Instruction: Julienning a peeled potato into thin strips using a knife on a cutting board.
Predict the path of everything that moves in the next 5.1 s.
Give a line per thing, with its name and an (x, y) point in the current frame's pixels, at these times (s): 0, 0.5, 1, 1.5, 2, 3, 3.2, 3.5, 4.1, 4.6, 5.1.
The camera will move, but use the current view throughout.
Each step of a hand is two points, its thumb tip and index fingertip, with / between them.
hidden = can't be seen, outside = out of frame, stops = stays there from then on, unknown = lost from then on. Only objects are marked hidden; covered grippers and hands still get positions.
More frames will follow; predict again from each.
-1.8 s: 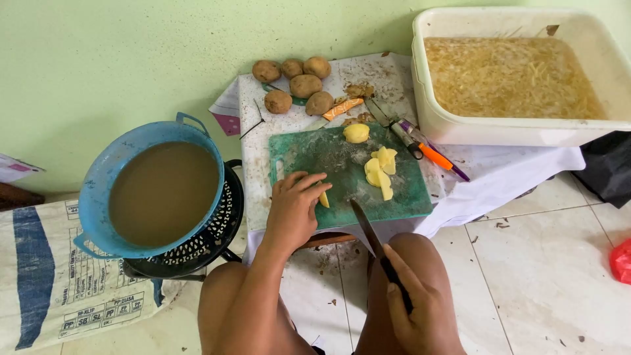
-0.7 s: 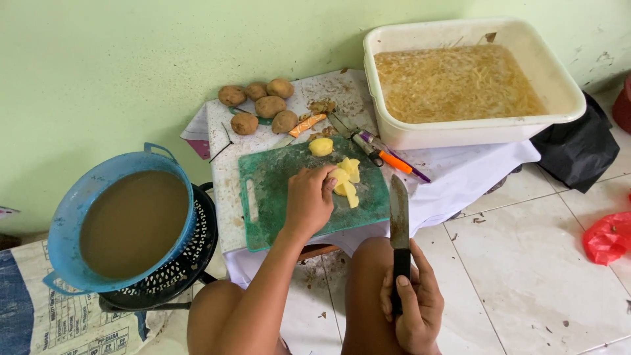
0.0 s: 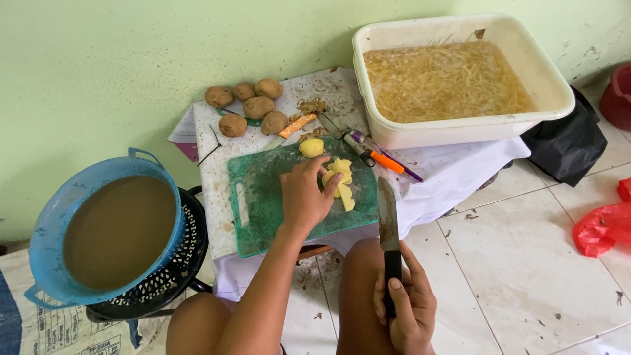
black-handled kitchen knife: (390, 247) (389, 246) (390, 247) (386, 250) (387, 248) (308, 230) (293, 228) stops
peeled potato wedge: (313, 151) (317, 150) (317, 156) (305, 171) (303, 171) (281, 210) (280, 210) (282, 207) stops
peeled potato wedge: (312, 144) (318, 144) (319, 150) (307, 164) stops
left hand: (340, 176)/(328, 159) (315, 159)/(316, 131) (305, 170)/(314, 145) (311, 179)/(300, 160) (308, 174)/(298, 149) (269, 216)/(270, 199) (273, 214)/(276, 201) (278, 212)/(278, 203) stops
right hand: (394, 283)/(400, 243) (392, 283)/(398, 243) (394, 285)/(399, 245) (390, 288)/(395, 248) (390, 286)/(396, 246) (315, 262)/(313, 227) (301, 260)/(298, 225) (298, 265)/(299, 227) stops

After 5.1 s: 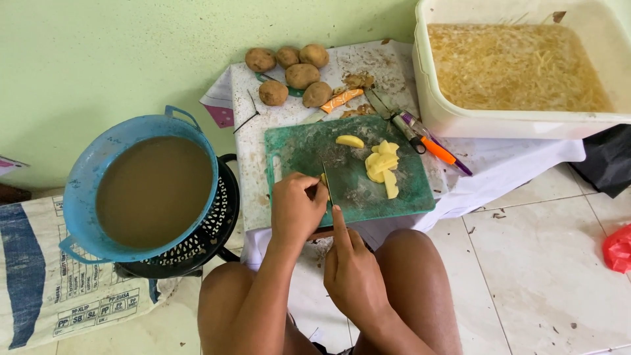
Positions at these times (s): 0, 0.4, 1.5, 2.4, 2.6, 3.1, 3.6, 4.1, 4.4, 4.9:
black-handled kitchen knife: (334, 207) (335, 208) (346, 239) (357, 219) (342, 221) (338, 217) stops
right hand: (336, 253)/(340, 209) (335, 251)/(339, 209) (357, 288)/(354, 243) (364, 258)/(364, 216) (346, 260)/(344, 217) (343, 261)/(343, 218) (341, 261)/(342, 217) stops

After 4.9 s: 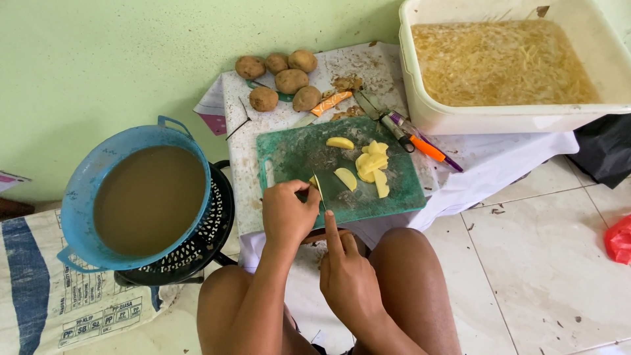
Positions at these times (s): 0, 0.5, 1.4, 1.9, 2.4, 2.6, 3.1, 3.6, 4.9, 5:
black-handled kitchen knife: (328, 215) (327, 213) (351, 222) (330, 219) (328, 218) (328, 218) (326, 212) (328, 217) (345, 227) (338, 222)
right hand: (331, 258)/(333, 215) (329, 251)/(331, 209) (357, 264)/(357, 223) (332, 264)/(333, 220) (331, 264)/(332, 219) (331, 262)/(331, 218) (329, 257)/(331, 213) (330, 261)/(331, 218) (349, 273)/(350, 226) (343, 271)/(343, 222)

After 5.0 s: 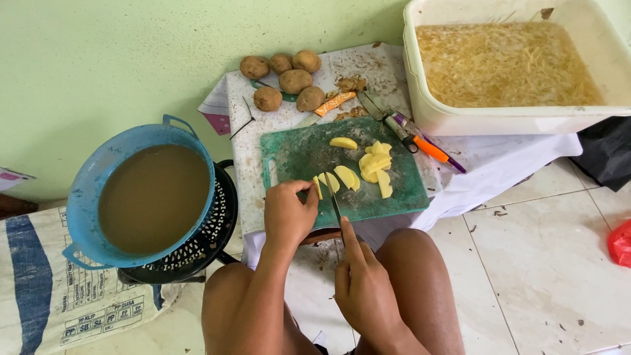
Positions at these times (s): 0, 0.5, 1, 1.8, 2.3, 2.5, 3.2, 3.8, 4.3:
black-handled kitchen knife: (341, 221) (331, 220) (329, 219) (325, 209) (338, 229) (354, 220) (347, 223) (328, 223) (324, 220)
left hand: (314, 189)/(313, 190) (312, 192)/(311, 193) (311, 192)/(311, 194) (313, 191)/(312, 192) (312, 191)/(311, 190) (312, 193)/(311, 191) (309, 191)/(311, 187) (309, 193)/(306, 200) (307, 196)/(310, 203)
right hand: (346, 270)/(346, 221) (334, 266)/(336, 221) (327, 265)/(333, 219) (326, 247)/(330, 204) (345, 276)/(343, 228) (358, 267)/(359, 221) (355, 262)/(353, 221) (334, 265)/(332, 221) (330, 265)/(329, 220)

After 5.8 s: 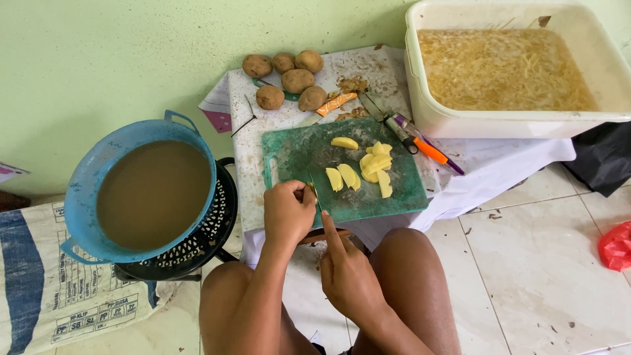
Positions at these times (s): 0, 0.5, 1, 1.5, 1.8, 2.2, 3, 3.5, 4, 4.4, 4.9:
black-handled kitchen knife: (324, 216) (322, 216) (344, 224) (330, 230) (348, 236) (407, 207) (397, 209) (380, 220) (362, 209) (370, 192) (350, 197)
peeled potato wedge: (311, 189) (307, 189) (312, 190) (304, 187) (303, 171) (330, 171) (340, 183) (340, 183) hidden hidden hidden
peeled potato wedge: (344, 142) (344, 142) (344, 142) (344, 142) (344, 142) (344, 142) (352, 144) (316, 145) (294, 185) (298, 186) (303, 188)
bunch of half-moon potato slices: (343, 177) (343, 177) (343, 177) (343, 177) (343, 177) (343, 177) (343, 177) (343, 177) (341, 177) (353, 159) (357, 153)
left hand: (308, 193)/(310, 201) (304, 191)/(306, 200) (305, 191)/(307, 194) (310, 193)/(296, 173) (306, 183)/(293, 164) (329, 183)/(328, 172) (343, 152)/(351, 135) (315, 156)/(312, 140) (296, 191)/(289, 177) (304, 191)/(295, 178) (312, 194)/(302, 181)
right hand: (329, 259)/(328, 215) (325, 259)/(326, 215) (353, 262)/(348, 221) (340, 265)/(325, 232) (357, 275)/(346, 241) (399, 243)/(406, 206) (391, 246)/(397, 209) (391, 247)/(392, 228) (377, 225)/(373, 205) (383, 209)/(383, 189) (359, 223)/(360, 197)

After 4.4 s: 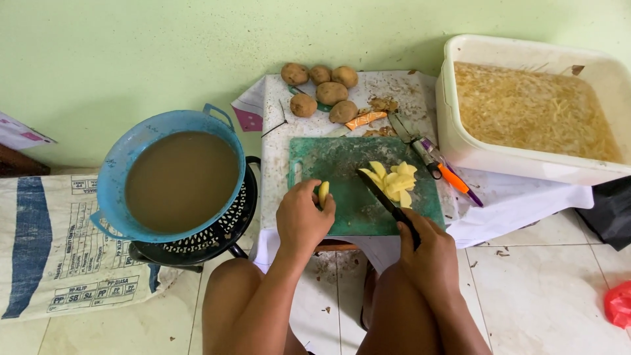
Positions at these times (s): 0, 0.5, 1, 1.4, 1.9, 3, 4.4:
black-handled kitchen knife: (392, 209) (372, 212) (346, 224) (347, 223) (347, 221) (346, 223) (348, 240)
peeled potato wedge: (323, 193) (327, 197) (334, 198) (339, 196) stops
left hand: (327, 199)/(319, 186) (335, 203)/(326, 190) (333, 199)/(329, 194) stops
right hand: (403, 228)/(406, 209) (378, 238)/(381, 213) (347, 254)/(351, 223) (349, 257)/(351, 222) (347, 258)/(350, 223) (347, 261)/(348, 223) (350, 284)/(349, 243)

